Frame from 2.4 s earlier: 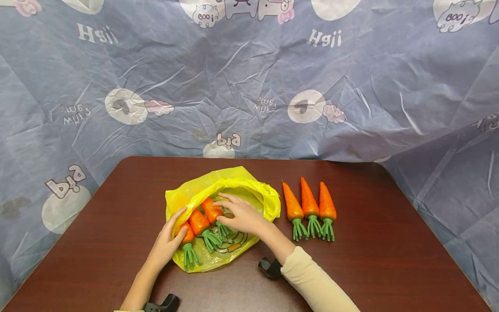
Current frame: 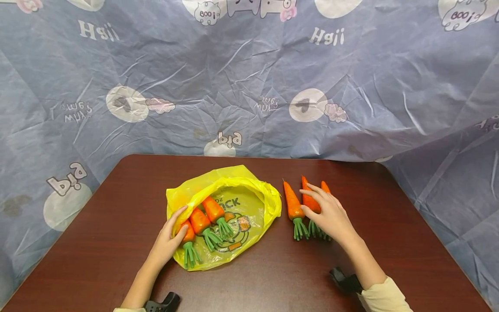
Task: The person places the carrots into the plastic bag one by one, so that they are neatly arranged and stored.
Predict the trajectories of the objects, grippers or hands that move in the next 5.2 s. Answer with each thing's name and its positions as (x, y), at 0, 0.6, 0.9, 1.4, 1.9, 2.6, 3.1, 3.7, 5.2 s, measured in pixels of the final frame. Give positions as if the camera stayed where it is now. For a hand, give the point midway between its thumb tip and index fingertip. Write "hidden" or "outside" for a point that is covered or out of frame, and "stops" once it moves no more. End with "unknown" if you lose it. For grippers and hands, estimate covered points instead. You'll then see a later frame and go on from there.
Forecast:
orange toy carrot with green top: (326, 189) (326, 189) (326, 189) (328, 207) (328, 208) (332, 203) (317, 201) (289, 213) (235, 206)
right hand: (306, 200) (327, 203) (330, 205) (329, 208) (330, 211) (334, 206) (320, 208) (294, 220) (241, 213)

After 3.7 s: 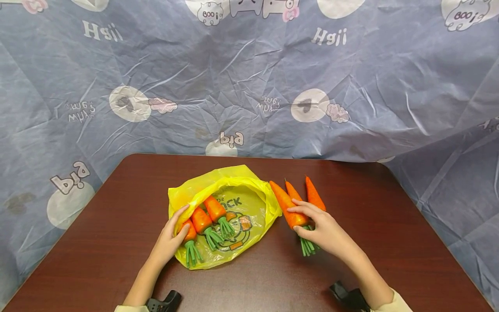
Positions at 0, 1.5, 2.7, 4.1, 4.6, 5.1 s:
orange toy carrot with green top: (291, 211) (237, 206) (228, 204) stops
right hand: (296, 220) (242, 213) (231, 208) (254, 200) (275, 199) (302, 199)

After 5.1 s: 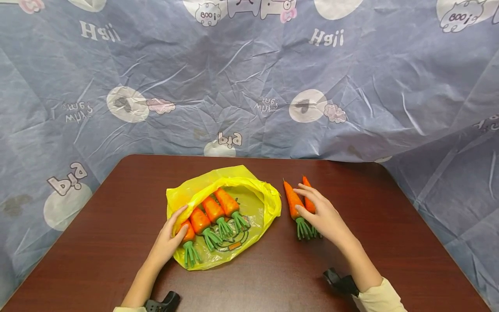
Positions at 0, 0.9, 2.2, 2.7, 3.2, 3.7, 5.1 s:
orange toy carrot with green top: (310, 200) (310, 200) (314, 203) (313, 198) (298, 201) (285, 209) (247, 207)
right hand: (300, 198) (315, 203) (316, 207) (315, 205) (303, 208) (289, 217) (253, 215)

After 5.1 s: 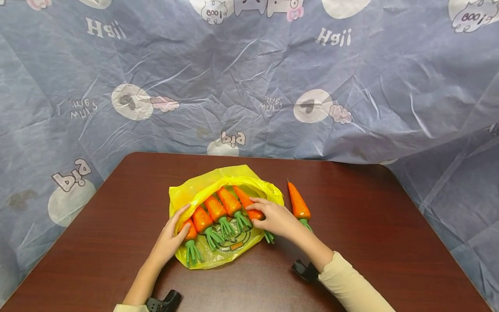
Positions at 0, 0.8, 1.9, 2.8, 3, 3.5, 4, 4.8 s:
orange toy carrot with green top: (250, 207) (244, 197) stops
right hand: (255, 215) (245, 201) (244, 201) (270, 197) (280, 196) (301, 204) (302, 210) (304, 206)

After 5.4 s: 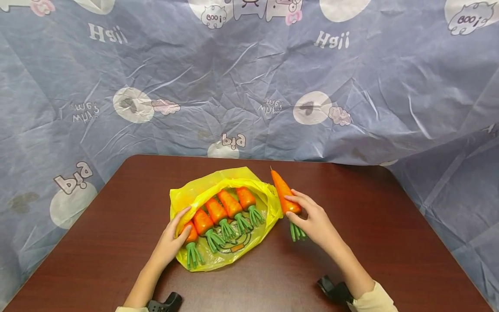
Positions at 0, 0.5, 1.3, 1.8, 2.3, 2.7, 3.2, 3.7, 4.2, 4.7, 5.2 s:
orange toy carrot with green top: (288, 198) (267, 213) (250, 208) (251, 210) (245, 200) stops
right hand: (291, 207) (272, 221) (253, 213) (254, 216) (246, 206) (242, 198) (242, 196) (242, 199) (254, 195) (300, 184) (321, 191)

